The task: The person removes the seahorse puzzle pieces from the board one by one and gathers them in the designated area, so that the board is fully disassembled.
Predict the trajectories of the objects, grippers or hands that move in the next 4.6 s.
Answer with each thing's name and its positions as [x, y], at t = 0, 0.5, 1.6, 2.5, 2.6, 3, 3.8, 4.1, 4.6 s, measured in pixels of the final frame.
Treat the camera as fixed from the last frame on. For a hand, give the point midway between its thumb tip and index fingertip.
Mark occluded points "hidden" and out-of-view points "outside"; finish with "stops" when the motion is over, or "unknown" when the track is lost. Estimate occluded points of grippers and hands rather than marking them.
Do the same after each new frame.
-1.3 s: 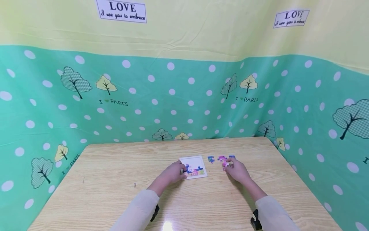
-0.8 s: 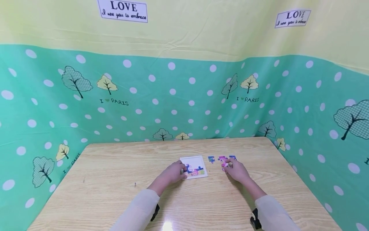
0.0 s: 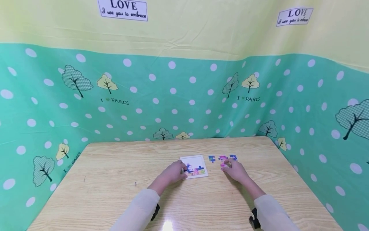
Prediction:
right hand: [223, 167] [223, 168] [218, 165] [200, 163] [198, 163] [191, 164] [187, 166] stops

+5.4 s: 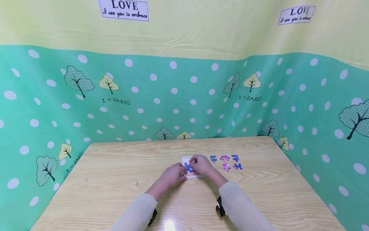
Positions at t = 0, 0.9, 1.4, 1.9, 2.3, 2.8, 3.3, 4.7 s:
blue and white puzzle piece: [189, 167] [189, 166] [189, 166] [190, 165] [193, 163] [197, 164] [203, 164] [213, 165]
right hand: [188, 165] [189, 164] [187, 164] [189, 162] [192, 161] [197, 160] [202, 160] [213, 163]

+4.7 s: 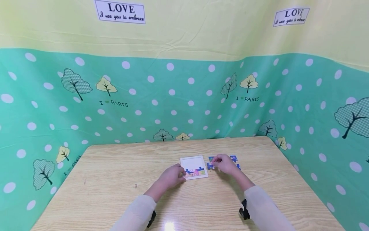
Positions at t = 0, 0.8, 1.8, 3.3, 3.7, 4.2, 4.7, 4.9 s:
right hand: [211, 164] [213, 166] [213, 167] [213, 170] [211, 168] [203, 171] [199, 172] [199, 172]

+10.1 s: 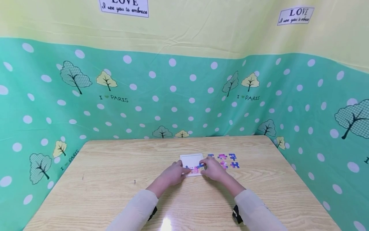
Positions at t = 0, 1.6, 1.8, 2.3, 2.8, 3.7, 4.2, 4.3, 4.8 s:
blue and yellow-green corner puzzle piece: [201, 167] [210, 167] [212, 168] [217, 168] [223, 169] [232, 172] [238, 174] stops
right hand: [198, 169] [207, 168] [209, 168] [215, 169] [222, 169] [231, 173] [236, 176] stops

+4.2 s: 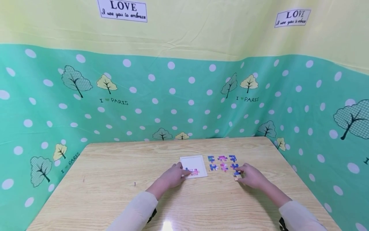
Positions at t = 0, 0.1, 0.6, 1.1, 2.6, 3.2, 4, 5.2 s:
right hand: [236, 177] [236, 178] [237, 179] [237, 178] [223, 171] [212, 171] [199, 172] [191, 173]

